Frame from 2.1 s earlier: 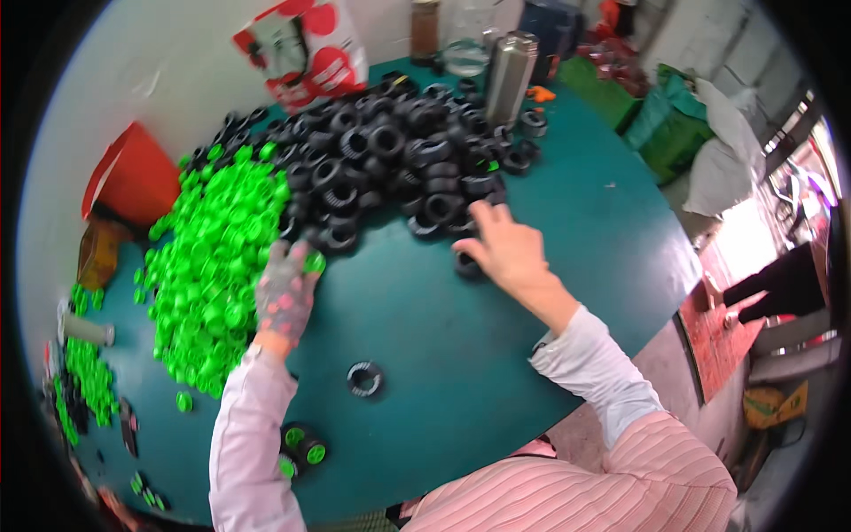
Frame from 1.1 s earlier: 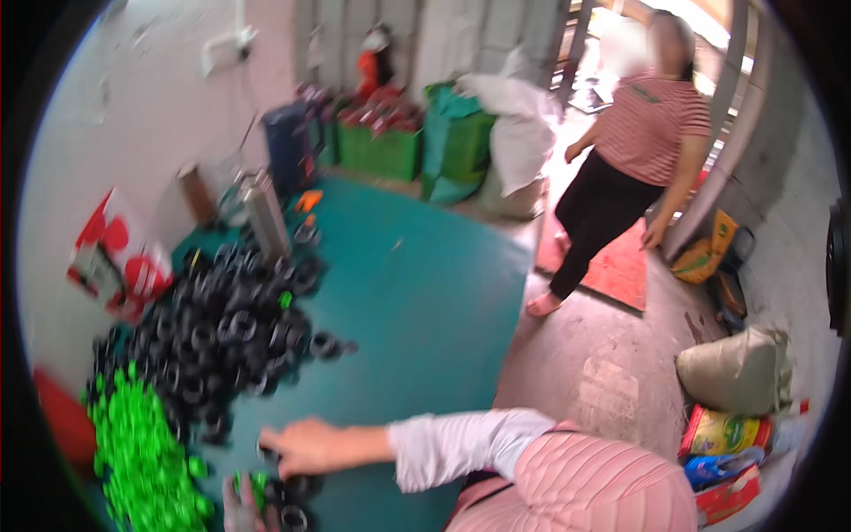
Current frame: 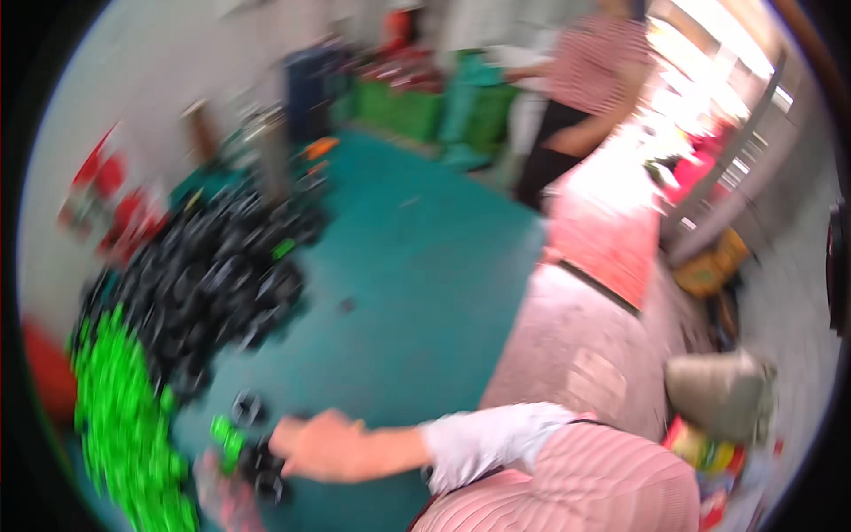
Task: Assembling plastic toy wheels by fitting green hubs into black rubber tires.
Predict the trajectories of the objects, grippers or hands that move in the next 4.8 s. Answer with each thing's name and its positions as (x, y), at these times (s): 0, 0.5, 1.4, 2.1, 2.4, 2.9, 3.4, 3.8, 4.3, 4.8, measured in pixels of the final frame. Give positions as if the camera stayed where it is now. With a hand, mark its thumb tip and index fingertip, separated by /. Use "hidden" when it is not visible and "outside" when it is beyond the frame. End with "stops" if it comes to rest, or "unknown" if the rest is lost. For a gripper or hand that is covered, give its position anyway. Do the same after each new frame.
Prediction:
black rubber tire with white lettering: (271, 488) hidden hidden (273, 499) (277, 501) (269, 505) (271, 505) (278, 504) (283, 500) (273, 490)
green plastic wheel hub: (229, 462) (245, 462) (277, 461) (289, 467) (289, 468) (288, 472) (277, 505) (288, 501) stops
black rubber tire: (303, 384) (297, 427) stops
yellow-handled metal pick tool: hidden (327, 461) hidden (338, 468) (338, 470) (332, 472) (320, 477) (310, 481) hidden hidden
left hand: (234, 462)/(208, 450) (254, 516)/(232, 513) (290, 494)/(273, 492) (299, 506)/(242, 493) (305, 504)/(254, 492) (285, 514)/(255, 493) (251, 516)/(264, 485) (292, 506)/(271, 485) (292, 498)/(274, 484) (273, 501)/(267, 478)
right hand: (288, 475)/(281, 446) (284, 511)/(271, 496) (286, 482)/(280, 463) (297, 468)/(283, 458) (298, 467)/(280, 461) (297, 472)/(281, 461) (297, 509)/(263, 493) (307, 512)/(267, 487) (302, 506)/(274, 484) (290, 495)/(267, 478)

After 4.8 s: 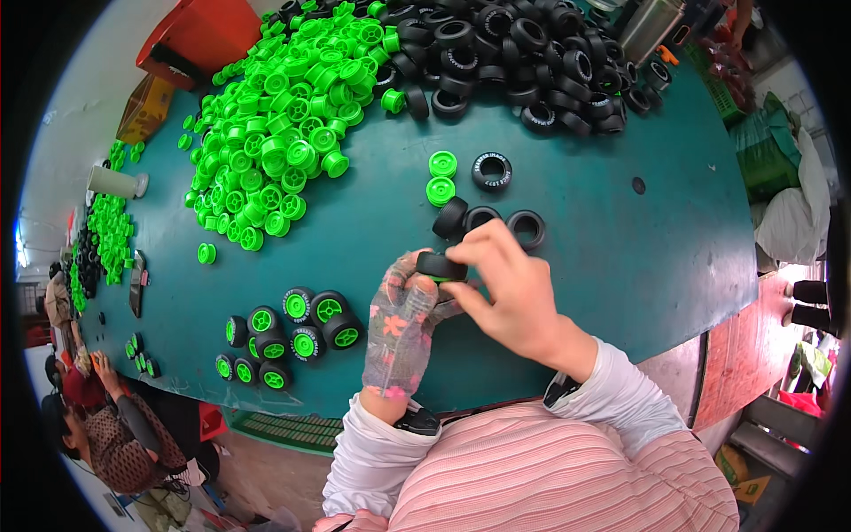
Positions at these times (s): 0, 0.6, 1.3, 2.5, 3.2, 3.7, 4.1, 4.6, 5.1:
black rubber tire with white lettering: (440, 266) (414, 275) (429, 276) (415, 246) (438, 237) (413, 251) (407, 253) (402, 267) (405, 263)
green plastic wheel hub: (440, 279) (415, 282) (433, 284) hidden hidden hidden hidden hidden hidden
left hand: (428, 276)/(428, 248) (425, 275)/(418, 250) (433, 286)/(411, 259) (420, 260)/(406, 236) (420, 259)/(413, 235) (403, 265)/(394, 243) (403, 258)/(396, 236) (397, 268)/(387, 246) (410, 271)/(393, 246)
right hand: (452, 284)/(456, 250) (451, 278)/(449, 251) (443, 274)/(443, 263) (416, 257)/(434, 238) (413, 255)/(423, 231) (398, 259)/(409, 240) (412, 257)/(426, 236) (408, 274)/(422, 255) (412, 277)/(430, 254)

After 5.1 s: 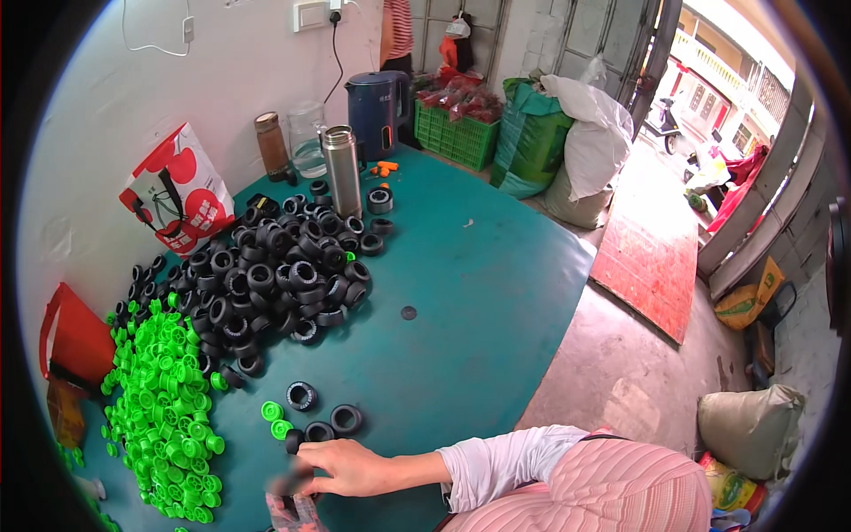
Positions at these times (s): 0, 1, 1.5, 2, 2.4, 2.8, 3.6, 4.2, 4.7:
black rubber tire with white lettering: (295, 484) (317, 476) (313, 477) (317, 475) (311, 465) (312, 489) (312, 474) (320, 474) (328, 483)
yellow-handled metal pick tool: hidden hidden hidden hidden (367, 460) (358, 457) (342, 450) (342, 445) (347, 452)
left hand: (300, 488)/(283, 477) (316, 484)/(298, 470) (310, 482)/(297, 469) (315, 481)/(299, 472) (309, 471)/(291, 463) (305, 494)/(293, 482) (306, 480)/(297, 468) (303, 480)/(310, 469) (307, 487)/(311, 475)
right hand: (305, 490)/(307, 470) (323, 474)/(317, 461) (316, 471)/(317, 461) (325, 467)/(321, 458) (321, 455)/(315, 446) (314, 482)/(313, 474) (319, 474)/(314, 458) (319, 467)/(324, 460) (327, 477)/(328, 467)

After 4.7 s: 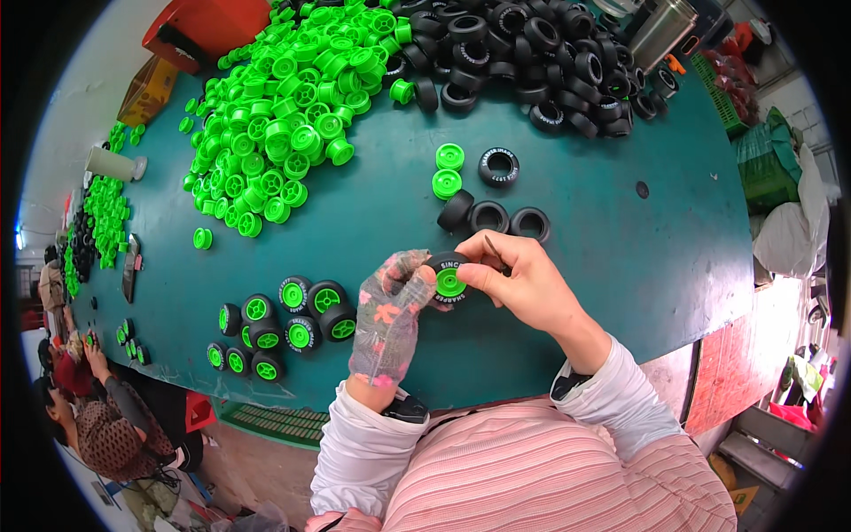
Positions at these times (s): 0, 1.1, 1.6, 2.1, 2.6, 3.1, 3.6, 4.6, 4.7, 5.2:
black rubber tire with white lettering: (448, 279) (439, 274) (409, 271) (412, 275) (423, 270) (425, 262) (425, 263) (419, 255) stops
green plastic wheel hub: (449, 282) (435, 264) (410, 275) (415, 280) (427, 277) (428, 266) (426, 267) (427, 259) stops
yellow-handled metal pick tool: (503, 263) hidden (449, 270) (441, 277) (445, 267) hidden hidden hidden hidden hidden
left hand: (426, 268)/(432, 256) (428, 280)/(447, 260) (412, 275)/(403, 235) (429, 279)/(406, 240) (439, 274)/(425, 241) (438, 262)/(420, 221) (433, 265)/(426, 222) (438, 263)/(411, 215) stops
right hand: (457, 273)/(460, 262) (454, 288)/(455, 257) (454, 279)/(465, 278) (447, 286)/(453, 300) (450, 276)/(458, 285) (453, 263)/(450, 244) (455, 265)/(447, 240) stops

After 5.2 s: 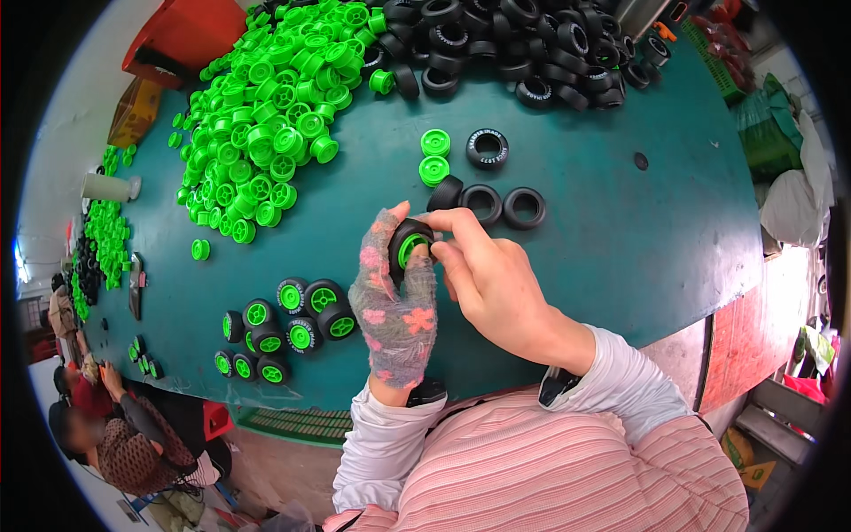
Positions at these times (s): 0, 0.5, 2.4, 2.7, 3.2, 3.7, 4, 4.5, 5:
black rubber tire with white lettering: (411, 247) (415, 251) (423, 252) (424, 243) (429, 251) (429, 245) (426, 250) (436, 250) (436, 256)
green plastic wheel hub: (415, 250) (418, 255) (427, 256) (430, 246) (433, 255) (433, 249) (432, 253) (441, 252) (438, 260)
left hand: (419, 250)/(396, 210) (426, 256)/(412, 213) (442, 259)/(429, 219) (441, 251)/(412, 214) (443, 260)/(425, 221) (441, 254)/(418, 210) (443, 260)/(432, 216) (436, 252)/(427, 218) (433, 257)/(418, 225)
right hand: (437, 252)/(436, 224) (443, 262)/(434, 224) (457, 259)/(442, 225) (453, 252)/(449, 220) (462, 262)/(449, 227) (459, 256)/(448, 216) (461, 258)/(442, 217) (450, 250)/(454, 236) (440, 257)/(448, 246)

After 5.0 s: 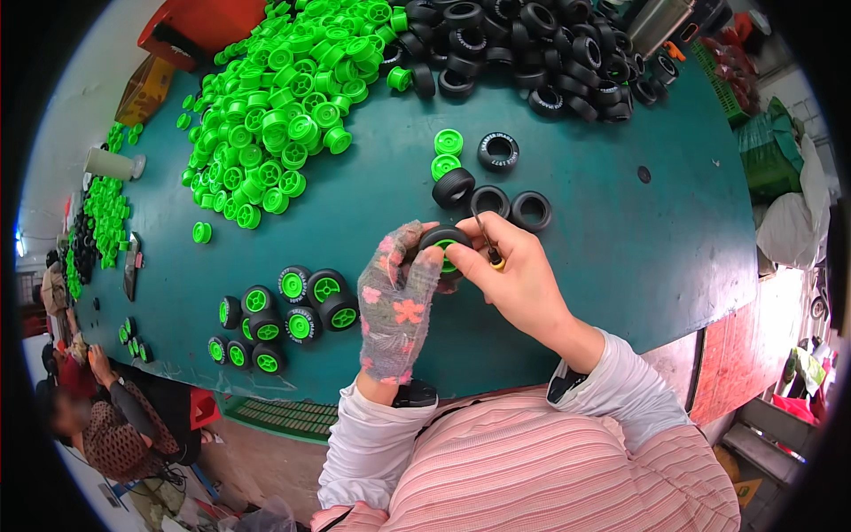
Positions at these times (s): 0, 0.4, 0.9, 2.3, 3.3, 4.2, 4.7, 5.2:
black rubber tire with white lettering: (444, 251) (453, 262) (446, 265) (442, 272) (452, 264) (451, 266) (446, 253) (447, 252)
yellow-handled metal pick tool: (493, 254) (498, 286) (499, 300) (504, 291) (510, 288) (500, 263) (495, 250) (505, 245)
left hand: (442, 251)/(427, 221) (476, 297)/(444, 217) (484, 304)/(438, 221) (481, 314)/(442, 236) (447, 288)/(417, 230) (436, 276)/(429, 244) (421, 252)/(420, 229) (427, 251)/(425, 238)
right hand: (448, 253)/(456, 244) (450, 252)/(449, 260) (444, 260)/(440, 262) (458, 261)/(454, 281) (468, 256)/(457, 251) (457, 267)/(451, 237) (454, 260)/(456, 228) (469, 243)/(463, 235)

